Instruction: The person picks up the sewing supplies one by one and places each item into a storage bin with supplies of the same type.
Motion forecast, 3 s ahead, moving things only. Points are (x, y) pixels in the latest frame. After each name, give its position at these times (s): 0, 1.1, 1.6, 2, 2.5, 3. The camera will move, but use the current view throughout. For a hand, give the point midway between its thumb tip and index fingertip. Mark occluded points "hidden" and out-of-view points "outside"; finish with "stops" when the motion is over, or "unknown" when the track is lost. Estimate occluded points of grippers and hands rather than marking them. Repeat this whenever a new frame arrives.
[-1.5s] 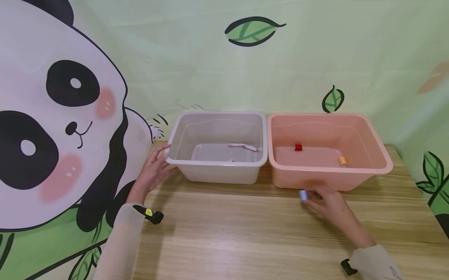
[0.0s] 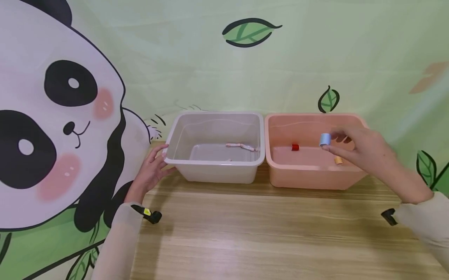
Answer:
light blue thread spool: (326, 139) (321, 117) (326, 113) (333, 110) (313, 161) (313, 161)
right hand: (316, 144) (311, 120) (315, 115) (320, 114) (324, 117) (324, 125)

